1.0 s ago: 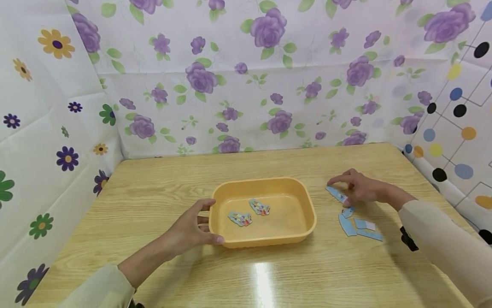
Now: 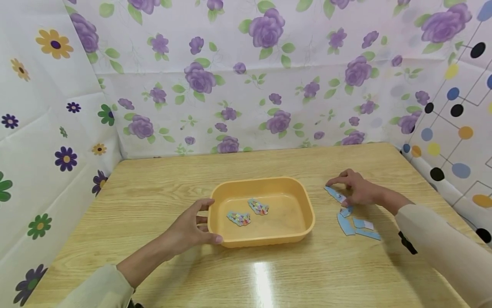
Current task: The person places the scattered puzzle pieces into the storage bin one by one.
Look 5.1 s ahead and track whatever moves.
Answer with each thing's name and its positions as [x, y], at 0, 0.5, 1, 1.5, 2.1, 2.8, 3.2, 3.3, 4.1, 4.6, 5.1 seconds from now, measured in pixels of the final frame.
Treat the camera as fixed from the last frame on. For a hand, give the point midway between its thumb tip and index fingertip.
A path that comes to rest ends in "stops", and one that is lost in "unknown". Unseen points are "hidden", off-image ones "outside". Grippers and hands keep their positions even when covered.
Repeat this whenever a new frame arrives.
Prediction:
long light blue puzzle piece: [336, 195] [337, 193] [339, 190] [338, 186] [332, 179] [317, 173] [307, 173] [306, 173] [287, 183] [281, 188] [277, 193]
right hand: [329, 194] [330, 193] [331, 189] [330, 184] [324, 178] [310, 172] [301, 172] [300, 172] [282, 182] [277, 188] [273, 192]

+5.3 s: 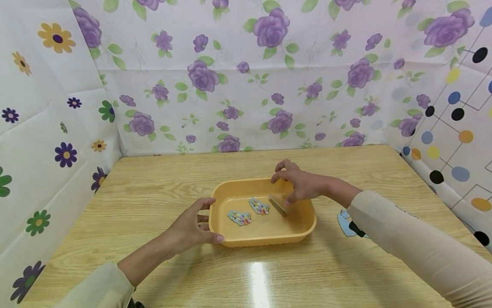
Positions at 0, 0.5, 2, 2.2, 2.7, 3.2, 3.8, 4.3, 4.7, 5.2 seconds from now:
right hand: [274, 192] [276, 192] [305, 183] [311, 184] [324, 186] [336, 191] [345, 202] [351, 213] [355, 217] [357, 217]

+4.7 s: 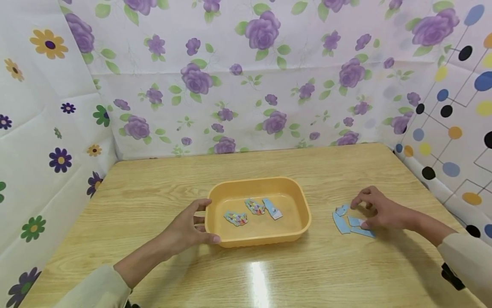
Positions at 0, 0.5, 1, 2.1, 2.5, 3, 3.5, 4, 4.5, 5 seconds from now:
short blue and pink puzzle piece: [357, 222] [357, 215] [356, 216] [358, 205] [354, 192] [346, 183] [335, 177] [313, 175] [295, 180] [284, 190]
right hand: [350, 215] [352, 214] [351, 214] [353, 204] [350, 193] [342, 182] [331, 177] [311, 174] [293, 180] [281, 189]

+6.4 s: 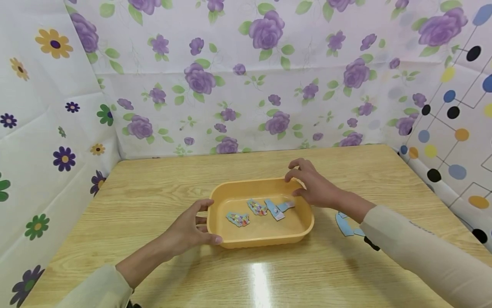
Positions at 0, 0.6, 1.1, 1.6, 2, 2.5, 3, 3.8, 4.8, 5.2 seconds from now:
right hand: [285, 188] [297, 183] [311, 186] [325, 187] [335, 194] [339, 203] [343, 207] stops

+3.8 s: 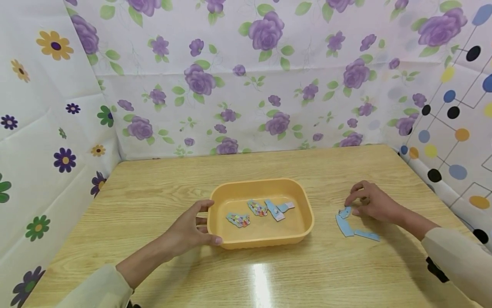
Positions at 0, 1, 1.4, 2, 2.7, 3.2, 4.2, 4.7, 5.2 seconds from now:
small blue puzzle piece with dark marking: [345, 212] [346, 213] [345, 211] [344, 204] [342, 194] [337, 191] [330, 186] [321, 181] [308, 182]
right hand: [343, 208] [345, 209] [345, 208] [344, 201] [342, 192] [338, 187] [331, 182] [322, 178] [309, 179]

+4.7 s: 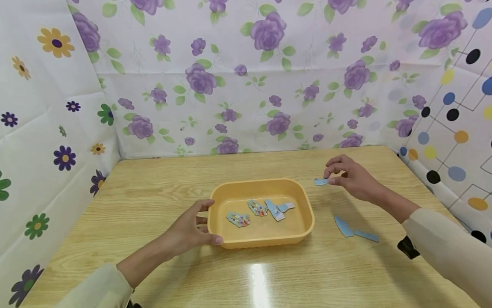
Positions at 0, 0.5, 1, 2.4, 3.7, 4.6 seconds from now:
small blue puzzle piece with dark marking: [321, 181] [308, 182] [294, 186] [265, 205] [253, 236] [253, 236]
right hand: [322, 178] [310, 179] [295, 182] [267, 200] [262, 213] [280, 201]

